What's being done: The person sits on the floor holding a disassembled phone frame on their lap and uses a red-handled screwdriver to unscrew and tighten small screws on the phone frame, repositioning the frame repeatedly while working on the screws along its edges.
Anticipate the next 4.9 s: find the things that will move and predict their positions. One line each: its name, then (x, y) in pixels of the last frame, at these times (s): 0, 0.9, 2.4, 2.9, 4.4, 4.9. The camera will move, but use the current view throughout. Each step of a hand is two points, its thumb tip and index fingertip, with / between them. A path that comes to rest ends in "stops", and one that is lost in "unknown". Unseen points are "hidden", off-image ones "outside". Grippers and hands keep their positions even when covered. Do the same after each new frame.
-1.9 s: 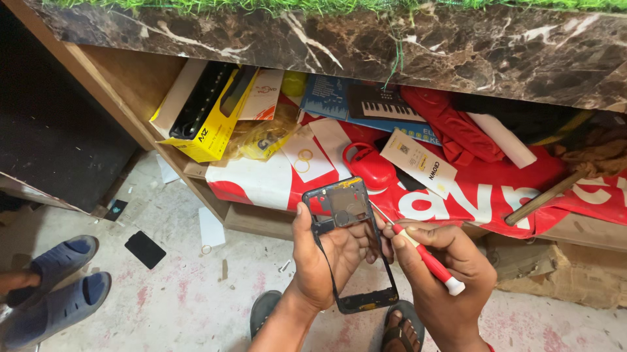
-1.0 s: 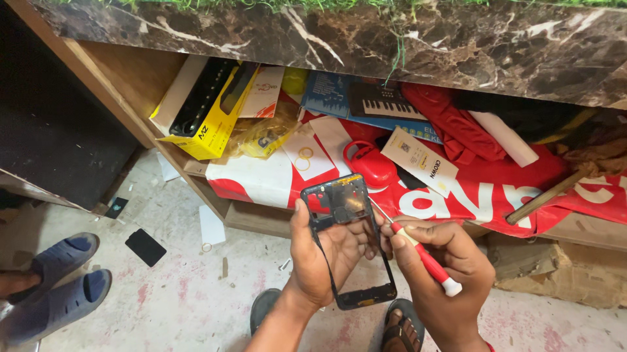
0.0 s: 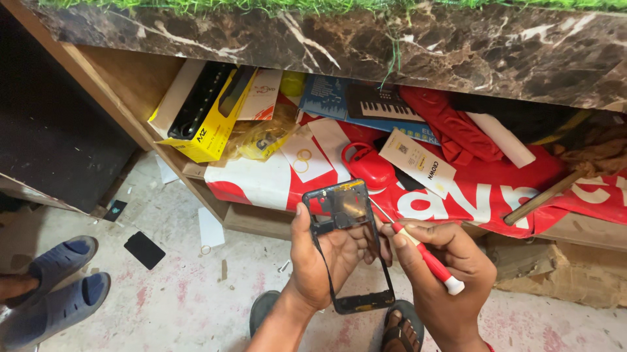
black phone frame: (349, 246) (353, 249) (359, 255) (359, 257) (369, 262) (378, 265)
red-handled screwdriver: (420, 248) (436, 237) (469, 226) (451, 234) (445, 233) (455, 230)
left hand: (295, 202)/(383, 227) (297, 203)/(386, 226) (318, 209)/(391, 242) (318, 208)/(395, 239) (360, 236)/(391, 263) (366, 240)/(395, 262)
right hand: (402, 239)/(407, 234) (419, 243)/(428, 215) (436, 216)/(448, 202) (414, 224)/(428, 210) (414, 225)/(428, 217) (421, 226)/(438, 215)

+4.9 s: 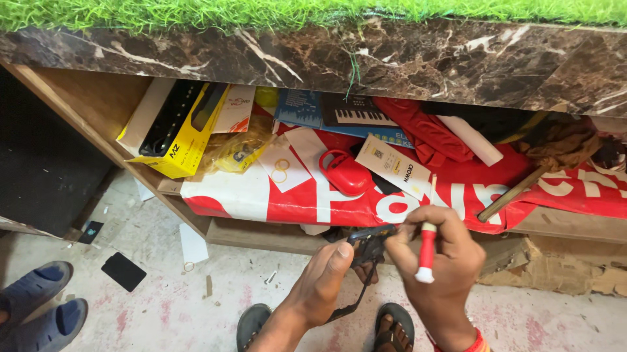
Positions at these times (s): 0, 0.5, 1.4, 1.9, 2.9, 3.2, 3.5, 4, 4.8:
black phone frame: (358, 271) (341, 264) (336, 262) (331, 259) stops
red-handled screwdriver: (429, 232) (430, 232) (424, 231) (409, 262) (405, 258) (405, 259) (403, 256) (404, 258) (395, 248)
left hand: (344, 247)/(375, 267) (297, 215)/(372, 247) (289, 212)/(367, 243) (279, 209)/(364, 235) (277, 208)/(362, 232) (275, 210)/(362, 232) (276, 209)/(366, 233) (276, 212)/(362, 232) (272, 212)/(360, 226)
right hand: (398, 229)/(413, 218) (400, 231)/(413, 216) (394, 228)/(407, 213) (391, 248)/(395, 232) (384, 249)/(390, 241) (384, 250)/(389, 243) (383, 249)/(387, 239) (385, 250)/(388, 243) (376, 245)/(385, 233)

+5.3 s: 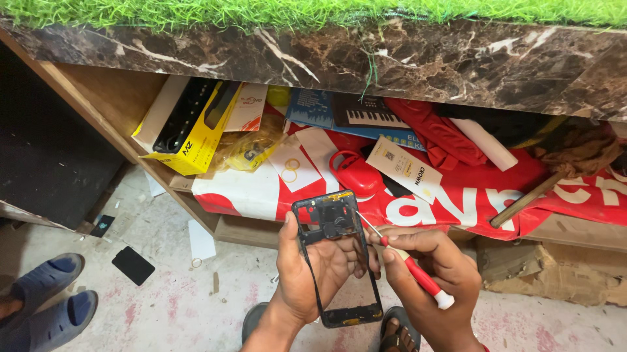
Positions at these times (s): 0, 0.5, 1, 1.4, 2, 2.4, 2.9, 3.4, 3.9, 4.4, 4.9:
red-handled screwdriver: (408, 262) (404, 257) (419, 245) (409, 264) (401, 259) (418, 258) (409, 264) (410, 254) (416, 270) (411, 264) (412, 264)
left hand: (283, 213)/(371, 236) (282, 214)/(375, 235) (291, 217)/(387, 237) (283, 214)/(370, 234) (281, 216)/(373, 234) (292, 217)/(381, 235) (285, 214)/(373, 234) (291, 216)/(378, 235) (286, 216)/(373, 236) stops
right hand: (389, 255)/(393, 246) (384, 250)/(388, 238) (402, 242)/(409, 227) (391, 254)/(396, 249) (380, 253)/(387, 240) (402, 246)/(408, 239) (391, 252)/(395, 246) (391, 249)/(399, 235) (398, 256)/(401, 251) (393, 250)/(395, 247) (393, 252)/(394, 246)

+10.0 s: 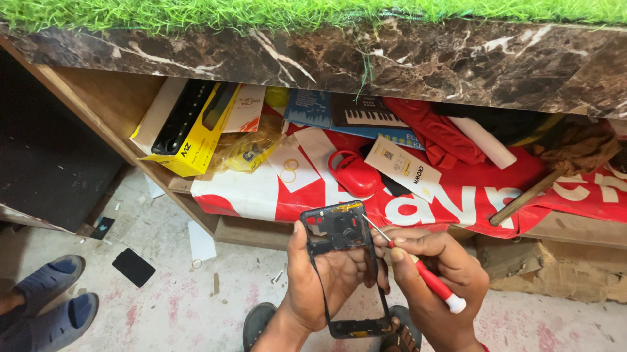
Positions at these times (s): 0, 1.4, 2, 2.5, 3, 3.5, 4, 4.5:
black phone frame: (346, 269) (345, 262) (342, 251) (337, 249) (345, 257) (338, 252) (339, 253) (333, 250)
red-handled screwdriver: (416, 265) (416, 255) (417, 249) (405, 244) (400, 249) (415, 231) (390, 249) (432, 233)
left hand: (287, 221)/(375, 240) (292, 221)/(378, 232) (310, 225)/(356, 225) (306, 220)/(354, 227) (306, 224)/(367, 232) (293, 219)/(365, 226) (291, 220)/(364, 226) (278, 214)/(361, 222)
right hand: (397, 253)/(400, 250) (398, 245)/(401, 235) (400, 239)/(408, 221) (388, 233)/(382, 216) (376, 241)/(366, 212) (389, 231)/(390, 205) (371, 247)/(368, 223) (389, 232)/(404, 212)

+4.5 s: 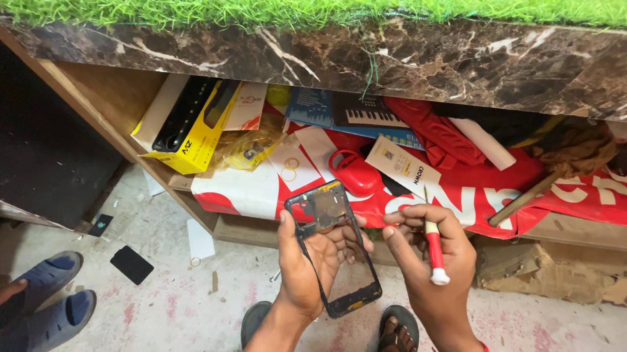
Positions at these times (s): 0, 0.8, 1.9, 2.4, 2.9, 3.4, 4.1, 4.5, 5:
black phone frame: (333, 248) (341, 253) (350, 266) (367, 285) (349, 268) stops
red-handled screwdriver: (432, 233) (428, 225) (431, 242) (447, 244) (453, 260) (433, 260) (424, 256) (426, 263) (421, 259)
left hand: (279, 212)/(362, 221) (288, 210)/(368, 212) (303, 214)/(385, 242) (330, 227)/(405, 254) (299, 215)/(382, 254) (294, 212)/(383, 228) (295, 216)/(385, 237) (294, 217)/(381, 231) (296, 218)/(385, 231)
right hand: (389, 231)/(405, 211) (404, 219)/(403, 200) (385, 242)/(393, 219) (437, 214)/(404, 225) (430, 235)/(435, 219) (410, 244)/(414, 238) (402, 242)/(406, 238) (400, 246)/(404, 243) (397, 243)/(402, 240)

